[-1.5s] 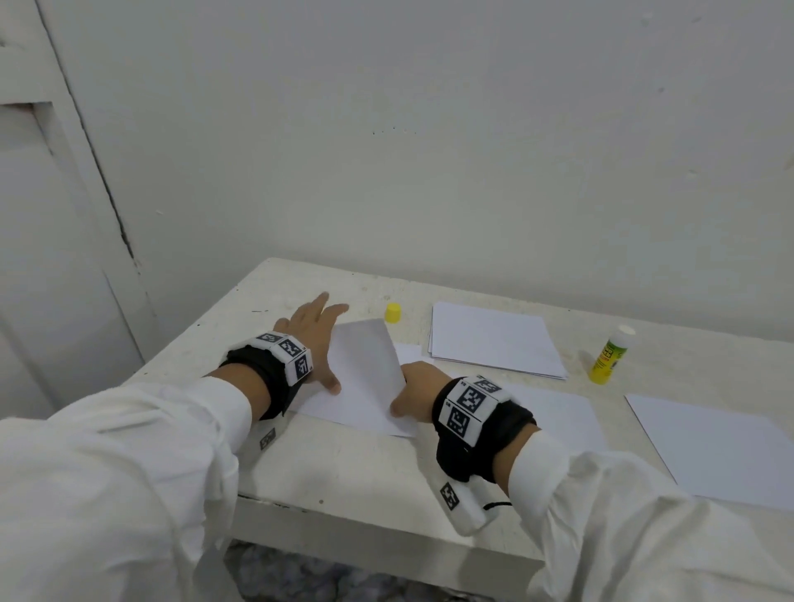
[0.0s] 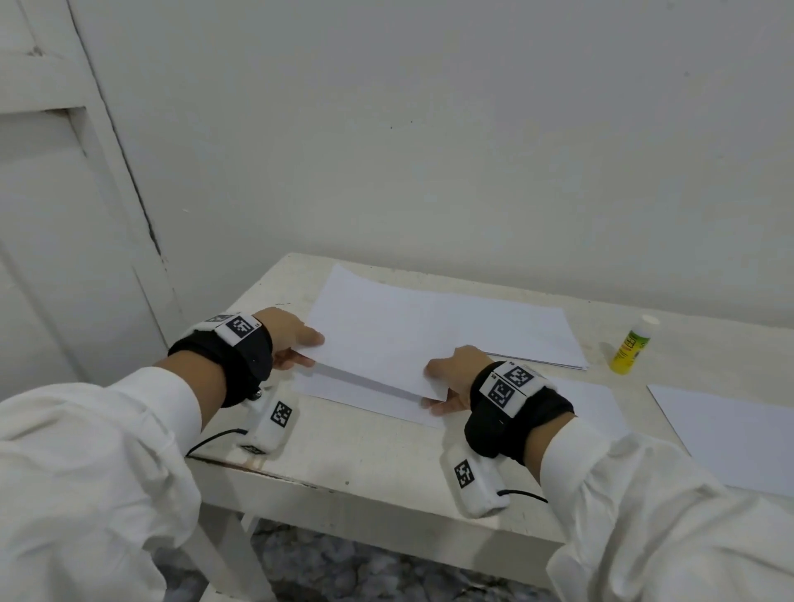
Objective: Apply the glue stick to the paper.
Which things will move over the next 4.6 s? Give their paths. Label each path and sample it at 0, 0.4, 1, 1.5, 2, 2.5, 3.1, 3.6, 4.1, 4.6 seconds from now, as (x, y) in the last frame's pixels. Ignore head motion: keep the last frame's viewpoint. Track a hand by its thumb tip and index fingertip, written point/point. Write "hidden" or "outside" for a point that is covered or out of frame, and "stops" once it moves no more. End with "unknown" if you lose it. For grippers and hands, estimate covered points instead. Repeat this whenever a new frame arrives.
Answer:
white paper sheet: (378, 335) (493, 357) (553, 408) (550, 409) (550, 412) (547, 412) (550, 411) (554, 412) stops
left hand: (322, 342)/(308, 337) (420, 369)/(425, 343) (477, 428)/(487, 416) (478, 428)/(482, 414) (480, 432)/(482, 423) stops
right hand: (428, 374)/(433, 372) (549, 407)/(556, 397) (624, 458)/(641, 450) (626, 465)/(636, 455) (628, 467)/(633, 455) (626, 466)/(632, 455) (621, 448)/(643, 449) (633, 460)/(652, 455) stops

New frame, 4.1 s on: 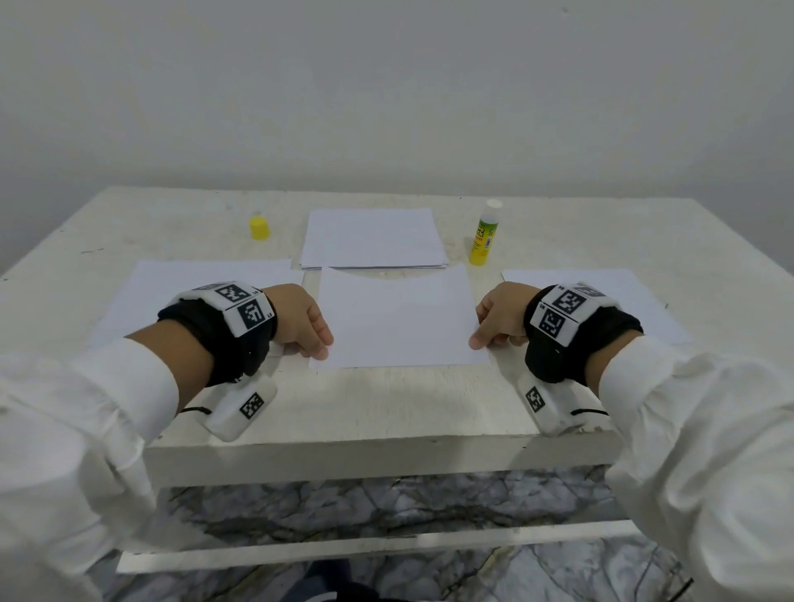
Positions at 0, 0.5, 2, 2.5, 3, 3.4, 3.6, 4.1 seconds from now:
left hand: (325, 356)/(328, 345) (324, 357)/(327, 345) (339, 357)/(326, 284) (448, 372)/(447, 284) (339, 367)/(335, 279) (335, 370)/(337, 285) (334, 369)/(335, 283) (341, 342)/(342, 258)
right hand: (474, 349)/(489, 339) (475, 349)/(489, 340) (460, 356)/(460, 278) (454, 369)/(449, 289) (464, 362)/(428, 285) (347, 374)/(333, 302) (433, 364)/(415, 283) (480, 364)/(460, 291)

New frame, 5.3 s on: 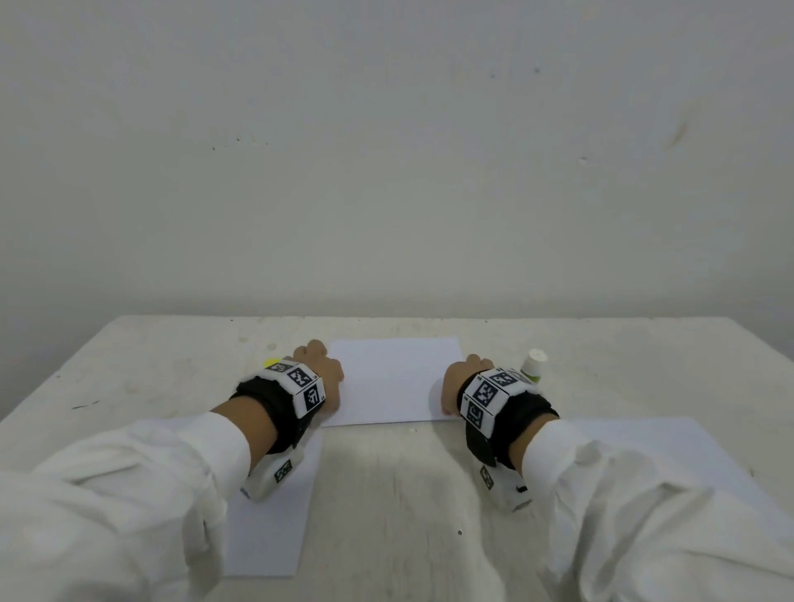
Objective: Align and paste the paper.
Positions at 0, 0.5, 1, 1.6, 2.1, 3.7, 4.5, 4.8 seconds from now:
white paper sheet: (664, 459) (664, 459) (647, 479) (640, 477) (644, 471) (604, 450) (442, 514) (424, 516)
left hand: (332, 401)/(334, 381) (558, 475)/(522, 468) (610, 493)/(553, 451) (604, 493)/(568, 464) (632, 488)/(600, 395) (587, 504)/(577, 471) (364, 545)/(368, 484) (354, 549)/(357, 482)
right hand: (447, 404)/(460, 381) (671, 499)/(703, 502) (661, 527)/(696, 516) (645, 520)/(679, 512) (650, 518)/(688, 514) (662, 541)/(646, 489) (534, 407)/(540, 397) (512, 395)/(522, 400)

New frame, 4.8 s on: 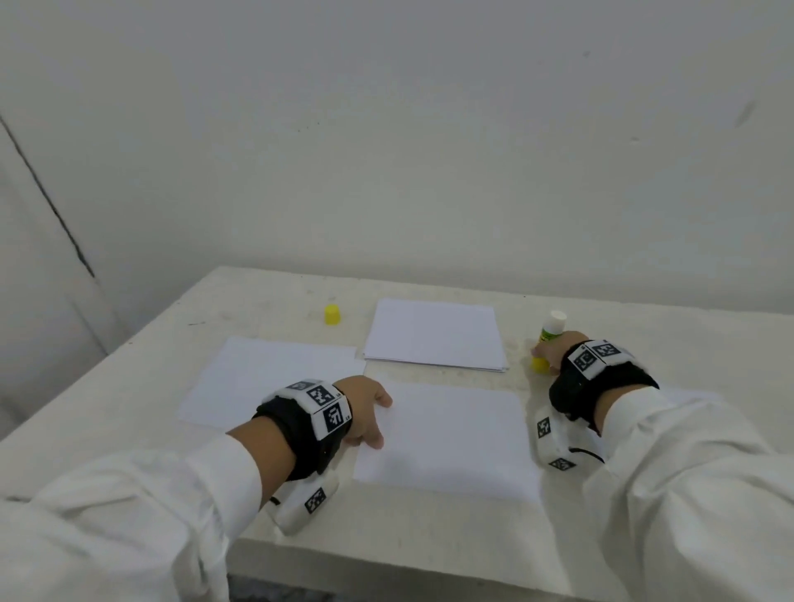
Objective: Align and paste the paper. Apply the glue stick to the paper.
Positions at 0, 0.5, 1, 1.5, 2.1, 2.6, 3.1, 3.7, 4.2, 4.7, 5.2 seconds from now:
yellow glue stick: (548, 340) (494, 335) (391, 356) (468, 367) (523, 367) (394, 381) (377, 417) (422, 446) (521, 455) (558, 421) (535, 378)
left hand: (380, 443)/(388, 402) (399, 443)/(404, 402) (389, 453)/(398, 408) (386, 464)/(382, 414) (383, 463)/(390, 388) (382, 461)/(386, 386) (369, 477)/(385, 390) (371, 479)/(383, 385) (372, 475)/(382, 387) (372, 478)/(381, 387) (388, 471)/(390, 369)
right hand: (533, 354)/(543, 360) (492, 345)/(505, 329) (389, 349)/(404, 355) (468, 361)/(483, 371) (521, 367)/(534, 375) (390, 381)/(407, 390) (378, 413)/(398, 422) (421, 442)/(444, 451) (513, 449)/(535, 460) (548, 418)/(564, 429) (524, 376)/(546, 383)

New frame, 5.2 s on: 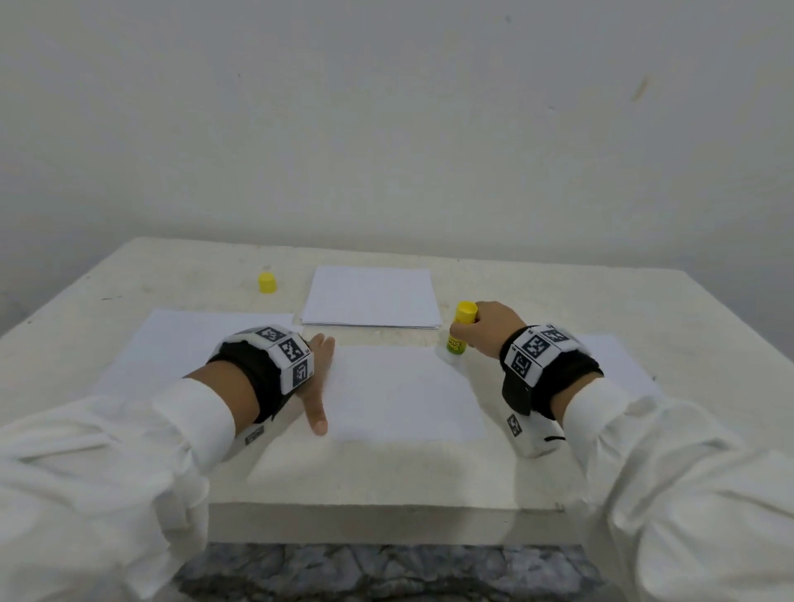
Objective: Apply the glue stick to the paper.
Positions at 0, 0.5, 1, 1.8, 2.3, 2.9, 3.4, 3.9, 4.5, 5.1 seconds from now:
white paper sheet: (192, 348) (192, 348) (192, 348) (192, 348) (192, 348) (192, 348) (192, 348) (216, 360) (210, 355) (194, 344)
yellow glue stick: (462, 328) (463, 326) (477, 367) (493, 292) (474, 303) stops
left hand: (329, 426)/(329, 332) (439, 409)/(430, 352) (438, 409)/(425, 358) (441, 416)/(435, 364) (420, 406)/(431, 362) (422, 395)/(424, 352) (189, 374)/(184, 333) (172, 384)/(160, 358) (177, 380)/(168, 349) (156, 378)/(136, 350)
right hand: (454, 328)/(472, 333) (451, 329)/(473, 330) (465, 368)/(490, 370) (485, 308)/(489, 296) (472, 313)/(480, 304) (490, 333)/(497, 336) (298, 351)/(322, 346) (256, 363)/(304, 350) (252, 355)/(271, 353) (213, 367)/(237, 362)

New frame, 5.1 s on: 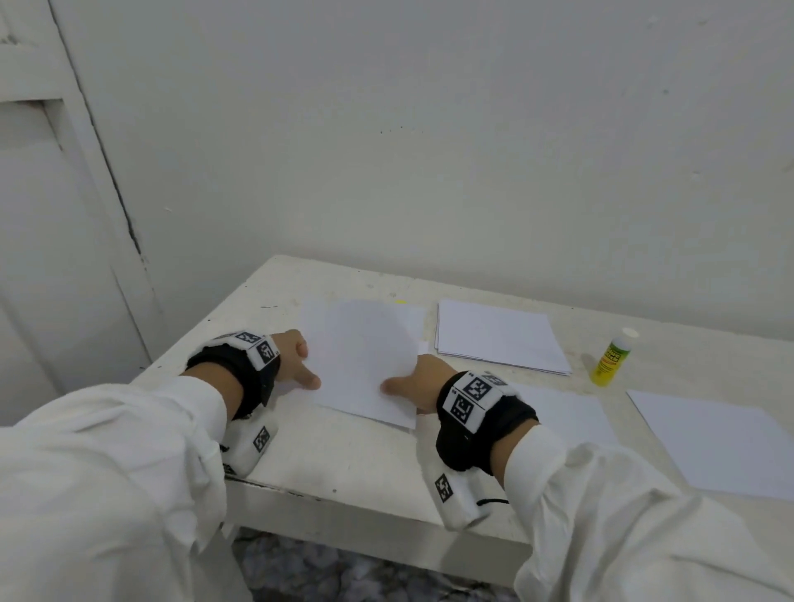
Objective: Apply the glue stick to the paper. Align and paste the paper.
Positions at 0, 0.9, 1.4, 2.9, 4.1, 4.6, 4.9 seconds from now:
white paper sheet: (360, 360) (551, 398) (568, 428) (564, 435) (577, 438) stops
left hand: (317, 386)/(299, 357) (470, 417)/(481, 401) (474, 443)/(482, 428) stops
right hand: (382, 384)/(393, 382) (600, 438)/(607, 431) (615, 475)/(635, 464) (621, 484)/(627, 473) (629, 483)/(647, 481) (628, 484)/(643, 474) (625, 486)/(641, 474)

